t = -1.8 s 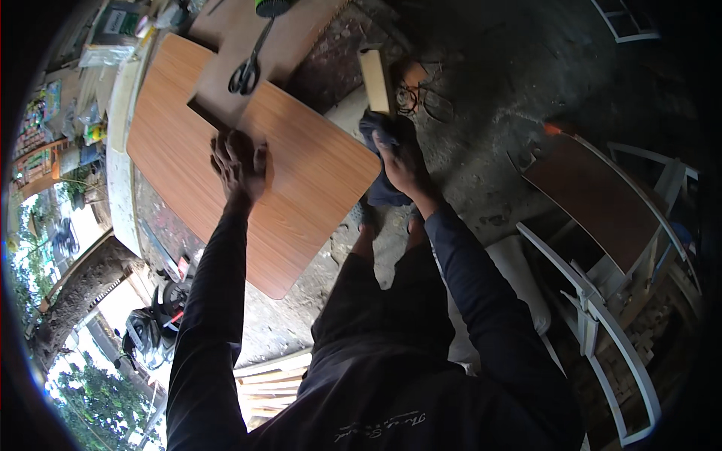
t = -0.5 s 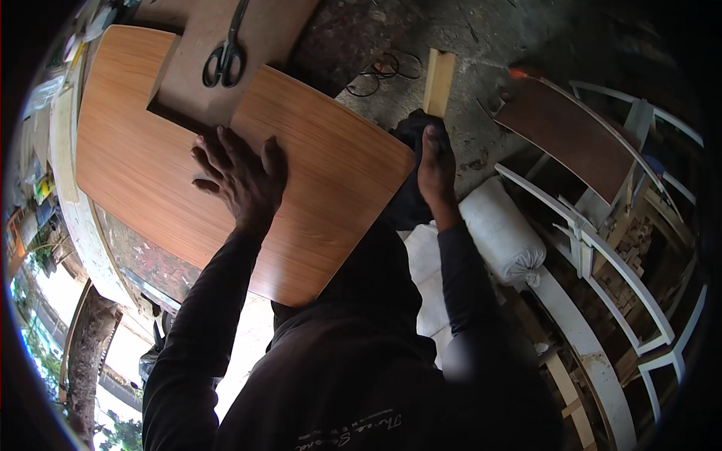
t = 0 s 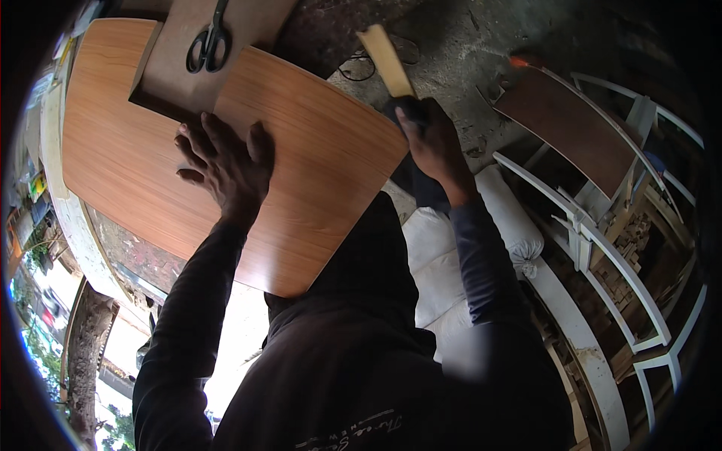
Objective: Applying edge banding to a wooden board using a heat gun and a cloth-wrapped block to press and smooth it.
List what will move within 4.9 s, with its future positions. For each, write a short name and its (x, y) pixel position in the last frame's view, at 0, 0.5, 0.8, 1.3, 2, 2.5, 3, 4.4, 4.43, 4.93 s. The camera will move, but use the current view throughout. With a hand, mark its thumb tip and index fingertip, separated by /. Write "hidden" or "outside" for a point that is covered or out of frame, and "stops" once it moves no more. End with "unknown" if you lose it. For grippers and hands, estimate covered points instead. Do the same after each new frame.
wooden block wrapped in dark cloth: (405, 104) (397, 168) (428, 98) (403, 135) (365, 111) (391, 132) (376, 118) (361, 82) (350, 81) (341, 76)
left hand: (259, 125)/(199, 115) (256, 129)/(197, 118) (252, 131)/(194, 119) (247, 129)/(194, 119) (242, 131)/(190, 119) (243, 136)/(193, 121) (244, 140)/(192, 121) (232, 129)/(179, 120) stops
right hand: (398, 119)/(415, 120) (392, 163)/(416, 138) (423, 113)/(422, 108) (384, 155)/(412, 137) (371, 138)/(383, 110) (369, 156)/(384, 113) (355, 142)/(365, 103) (365, 93)/(364, 96) (352, 89)/(354, 95) (349, 95)/(351, 85)

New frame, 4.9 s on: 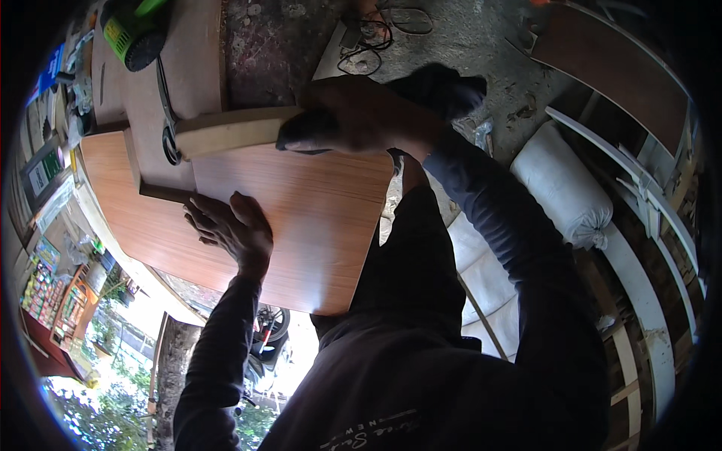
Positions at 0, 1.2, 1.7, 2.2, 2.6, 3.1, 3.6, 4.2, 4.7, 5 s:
wooden block wrapped in dark cloth: (296, 126) (436, 145) (362, 112) (358, 125) (350, 119) (447, 140) (400, 209) (439, 123) (430, 53) (333, 113)
left hand: (237, 193)/(190, 198) (253, 194)/(197, 198) (255, 189)/(199, 192) (258, 188)/(201, 193) (262, 190)/(207, 194) (267, 189)/(224, 189) (259, 184)/(219, 185) (259, 182)/(215, 184) (389, 285)/(366, 251) (307, 291)/(303, 296)
right hand: (303, 154)/(319, 123) (439, 134)/(448, 123) (368, 132)/(383, 103) (337, 139)/(357, 116) (330, 133)/(350, 109) (435, 155)/(449, 138) (392, 203)/(406, 175) (428, 140)/(432, 118) (423, 78)/(432, 51) (333, 113)/(337, 116)

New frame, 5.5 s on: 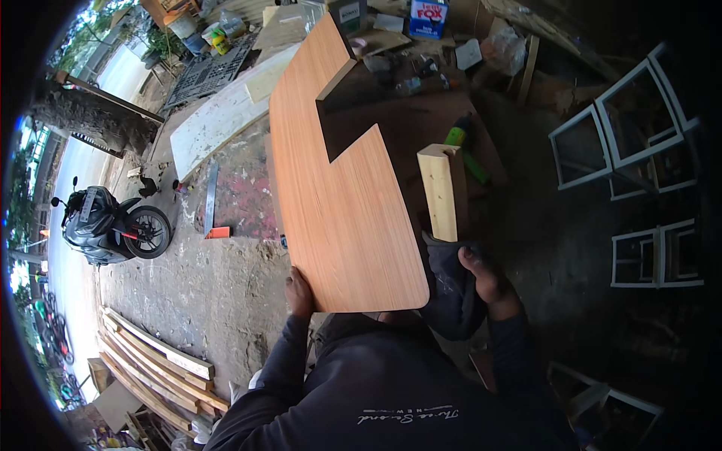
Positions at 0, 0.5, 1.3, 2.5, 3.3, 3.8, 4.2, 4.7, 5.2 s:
notched wood-grain board: (327, 192) (341, 172) (337, 178) (329, 160) (342, 169) (344, 159) (347, 163) (347, 175) (351, 187)
wooden block wrapped in dark cloth: (448, 242) (369, 260) (254, 133) (288, 306) (323, 344) (282, 218) (267, 180) (253, 102) (282, 139)
left hand: (292, 267)/(299, 275) (345, 247)/(365, 253) (287, 136)/(272, 114) (274, 116)/(300, 129) (285, 116)/(289, 101) (323, 127)/(320, 112) (318, 126)/(316, 111) (317, 127)/(320, 111) (321, 125)/(308, 96)
right hand: (455, 256)/(441, 243) (367, 288)/(363, 245) (262, 157)/(261, 120) (306, 314)/(280, 290) (340, 337)/(313, 315) (283, 232)/(271, 190) (268, 199)/(259, 157) (258, 130)/(260, 90) (282, 168)/(295, 122)

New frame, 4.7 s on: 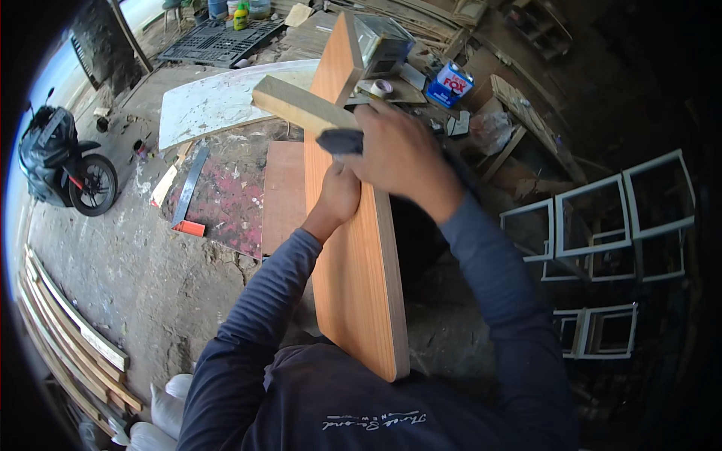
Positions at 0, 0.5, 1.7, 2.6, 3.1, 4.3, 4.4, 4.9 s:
notched wood-grain board: (344, 214) (348, 236) (334, 214) (288, 223) (324, 257) (330, 206) (337, 198) (343, 181)
wooden block wrapped in dark cloth: (352, 132) (369, 186) (475, 308) (449, 266) (349, 53) (340, 107) (365, 46) (371, 36)
left hand: (370, 174)/(373, 157) (367, 171)/(366, 136) (350, 134)/(352, 146) (268, 149)/(271, 184) (316, 269)/(323, 297) (372, 168)/(361, 140) (374, 162)/(359, 131) (374, 169)/(362, 130)
right hand: (342, 162)/(367, 125) (358, 214)/(389, 176) (479, 316)/(457, 305) (453, 283)/(437, 275) (365, 86)/(365, 40) (367, 129)/(351, 81) (374, 64)/(381, 33) (375, 54)/(379, 26)

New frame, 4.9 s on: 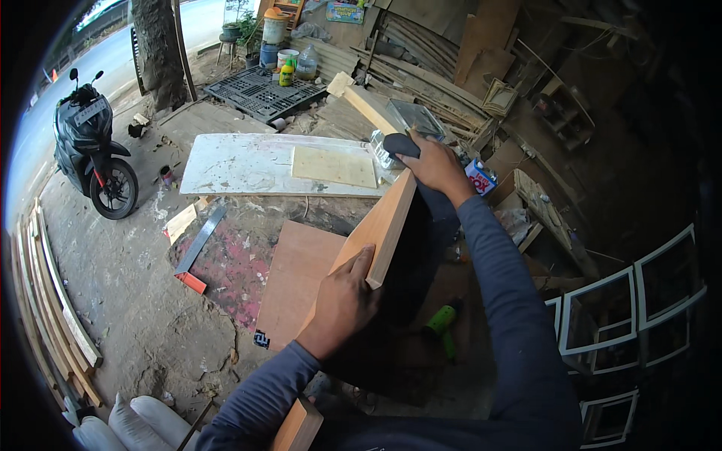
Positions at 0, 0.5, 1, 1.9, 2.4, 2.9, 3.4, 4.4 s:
notched wood-grain board: (344, 293) (326, 310) (319, 320) (331, 315) (301, 344) (321, 332) (319, 328) (342, 262)
wooden block wrapped in dark cloth: (398, 139) (384, 146) (347, 260) (374, 241) (378, 288) (321, 293) (336, 266) (356, 235)
left hand: (377, 286)/(371, 245) (382, 286)/(375, 246) (380, 283)/(374, 255) (375, 297)/(377, 252) (366, 348)/(389, 264) (338, 292)/(331, 302) (371, 259)/(355, 259) (375, 235)/(382, 194)
right hand: (399, 160)/(408, 128) (392, 167)/(397, 132) (367, 280)/(345, 221) (391, 256)/(387, 204) (412, 320)/(407, 304) (350, 355)/(376, 322) (370, 318)/(397, 287) (380, 262)/(426, 203)

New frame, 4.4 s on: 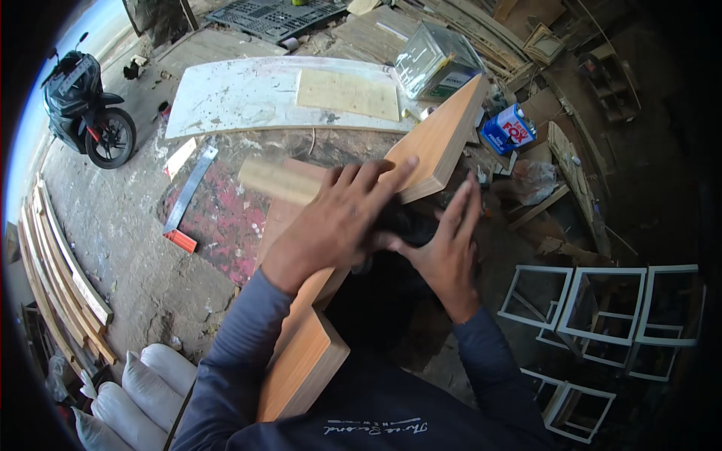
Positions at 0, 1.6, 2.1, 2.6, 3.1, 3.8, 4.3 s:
notched wood-grain board: (344, 248) (333, 256) (339, 230) (347, 218) (357, 216) (350, 219) (356, 222)
wooden block wrapped in dark cloth: (367, 206) (385, 152) (365, 157) (382, 147) (411, 106) (330, 212) (351, 198)
left hand: (393, 208)/(409, 156) (401, 179)/(448, 131) (380, 183)/(397, 107) (392, 168)/(435, 100) (422, 154)/(446, 115) (364, 197)/(347, 197) (378, 175)/(372, 172)
right hand: (396, 236)/(472, 177) (416, 188)/(454, 118) (389, 184)/(441, 122) (408, 183)/(467, 120) (427, 172)/(454, 131) (364, 225)/(382, 231) (386, 200)/(407, 218)

